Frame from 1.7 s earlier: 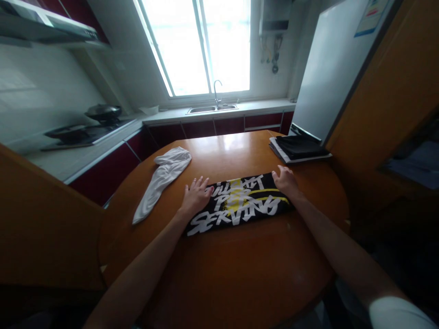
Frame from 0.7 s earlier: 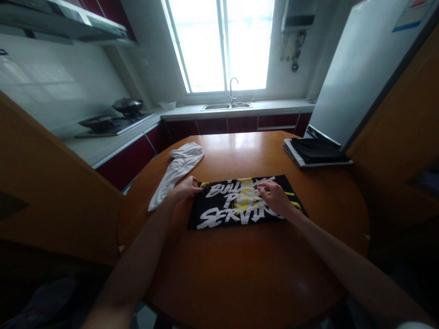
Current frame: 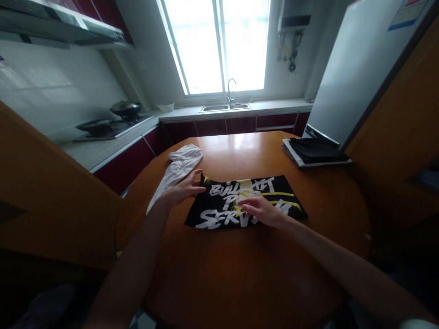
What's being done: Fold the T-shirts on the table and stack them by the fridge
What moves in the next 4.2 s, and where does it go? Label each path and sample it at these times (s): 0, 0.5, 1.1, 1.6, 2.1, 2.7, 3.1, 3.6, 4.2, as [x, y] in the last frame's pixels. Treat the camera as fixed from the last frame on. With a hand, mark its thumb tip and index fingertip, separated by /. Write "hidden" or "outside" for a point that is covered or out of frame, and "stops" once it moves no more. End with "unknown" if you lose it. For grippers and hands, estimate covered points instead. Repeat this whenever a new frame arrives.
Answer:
black printed T-shirt: [245, 201] [258, 201] [263, 199] [272, 196] [273, 196] [273, 199] [268, 199] stops
left hand: [209, 190]/[205, 173] [237, 188]/[239, 182] [229, 182]/[232, 184] [246, 200]/[249, 197] [255, 218]/[262, 215] [252, 188]/[258, 182] [262, 189]/[258, 176] [269, 200]/[269, 184] [259, 189]/[254, 177]
right hand: [241, 206]/[237, 206] [242, 199]/[241, 195] [252, 192]/[251, 181] [287, 185]/[279, 176] [290, 188]/[284, 179] [279, 175]/[277, 168] [268, 184]/[272, 174] stops

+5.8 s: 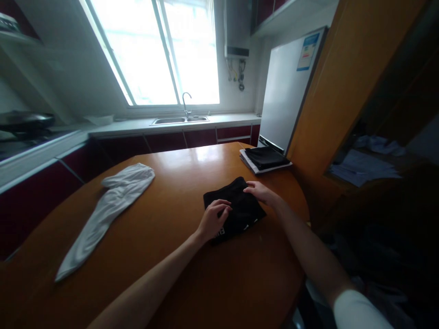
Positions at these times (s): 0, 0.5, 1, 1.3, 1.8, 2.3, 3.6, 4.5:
black printed T-shirt: [235, 209] [272, 179] [289, 152] [274, 144] [268, 155] [268, 156] [263, 158] [263, 158]
left hand: [228, 208]/[232, 211] [242, 194]/[241, 189] [275, 163]/[267, 152] [261, 151]/[255, 142] [259, 156]/[254, 148] [258, 158]/[258, 152] [200, 202]/[196, 193] unknown
right hand: [242, 191]/[240, 186] [264, 156]/[264, 152] [294, 130]/[292, 136] [282, 128]/[280, 132] [274, 144]/[273, 148] [271, 143]/[271, 143] [212, 180]/[213, 173] [209, 200]/[212, 189]

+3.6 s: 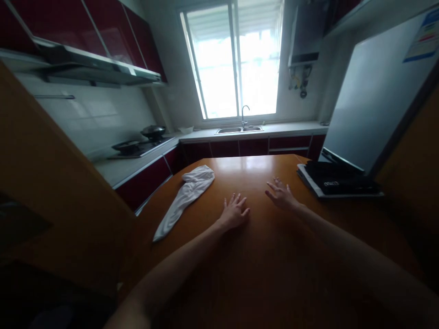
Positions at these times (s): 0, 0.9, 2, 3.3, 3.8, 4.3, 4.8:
white T-shirt: [187, 193] [187, 193] [221, 199] [259, 205] [259, 208] [239, 195] [250, 189]
right hand: [265, 191]/[266, 183] [259, 210]/[263, 199] [262, 207]/[265, 200] [280, 197]/[274, 191] [272, 209]/[270, 209] [270, 165]/[269, 166] [274, 200]/[273, 194]

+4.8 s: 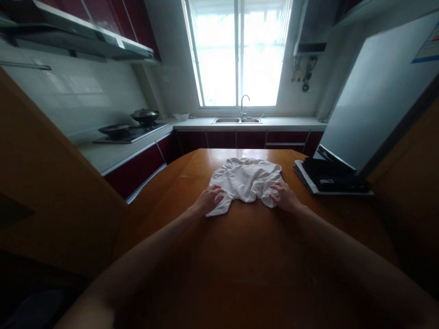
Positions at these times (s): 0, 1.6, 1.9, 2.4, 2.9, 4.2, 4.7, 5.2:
white T-shirt: [246, 182] [208, 205] [206, 198] [233, 236] [231, 237] [238, 247] [238, 238] [238, 223]
left hand: [223, 196]/[225, 193] [199, 186]/[195, 183] [193, 199]/[190, 193] [197, 229]/[190, 235] unknown
right hand: [270, 195]/[269, 188] [227, 254]/[218, 234] [250, 229]/[243, 220] unknown

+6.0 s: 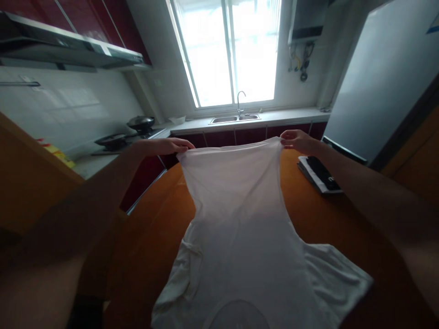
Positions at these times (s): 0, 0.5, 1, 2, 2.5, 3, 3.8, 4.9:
white T-shirt: [241, 228] [243, 227] [246, 220] [245, 224] [246, 229] [249, 243] [249, 238] [248, 228]
left hand: [190, 149]/[194, 150] [186, 159]/[186, 158] [212, 157]/[209, 150] [159, 226]/[161, 216] [217, 285]/[222, 255] [206, 249]/[206, 228] [213, 175]/[210, 177] [207, 167]/[206, 166]
right hand: [280, 142]/[280, 140] [272, 147]/[277, 146] [267, 150]/[269, 142] [315, 240]/[304, 231] [289, 292]/[277, 261] [307, 272]/[300, 243] [279, 174]/[281, 174] [274, 159]/[275, 157]

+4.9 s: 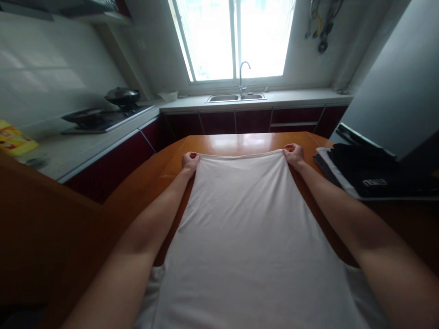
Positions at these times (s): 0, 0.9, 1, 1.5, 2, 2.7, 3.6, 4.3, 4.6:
white T-shirt: [247, 233] [246, 232] [245, 232] [248, 233] [248, 230] [245, 231] [250, 259] [246, 239] [248, 243]
left hand: [199, 157]/[198, 155] [216, 161]/[211, 154] [218, 161]/[212, 154] [231, 167]/[227, 159] [231, 167]/[227, 159] [218, 160]/[215, 152] outside/[212, 311] [195, 226]/[191, 209] [199, 228]/[195, 209]
right hand: [283, 150]/[285, 148] [266, 156]/[268, 150] [267, 154]/[268, 151] [256, 170]/[258, 162] [268, 173]/[270, 167] [261, 156]/[264, 149] outside/[304, 295] [297, 227]/[301, 208] [300, 226]/[306, 205]

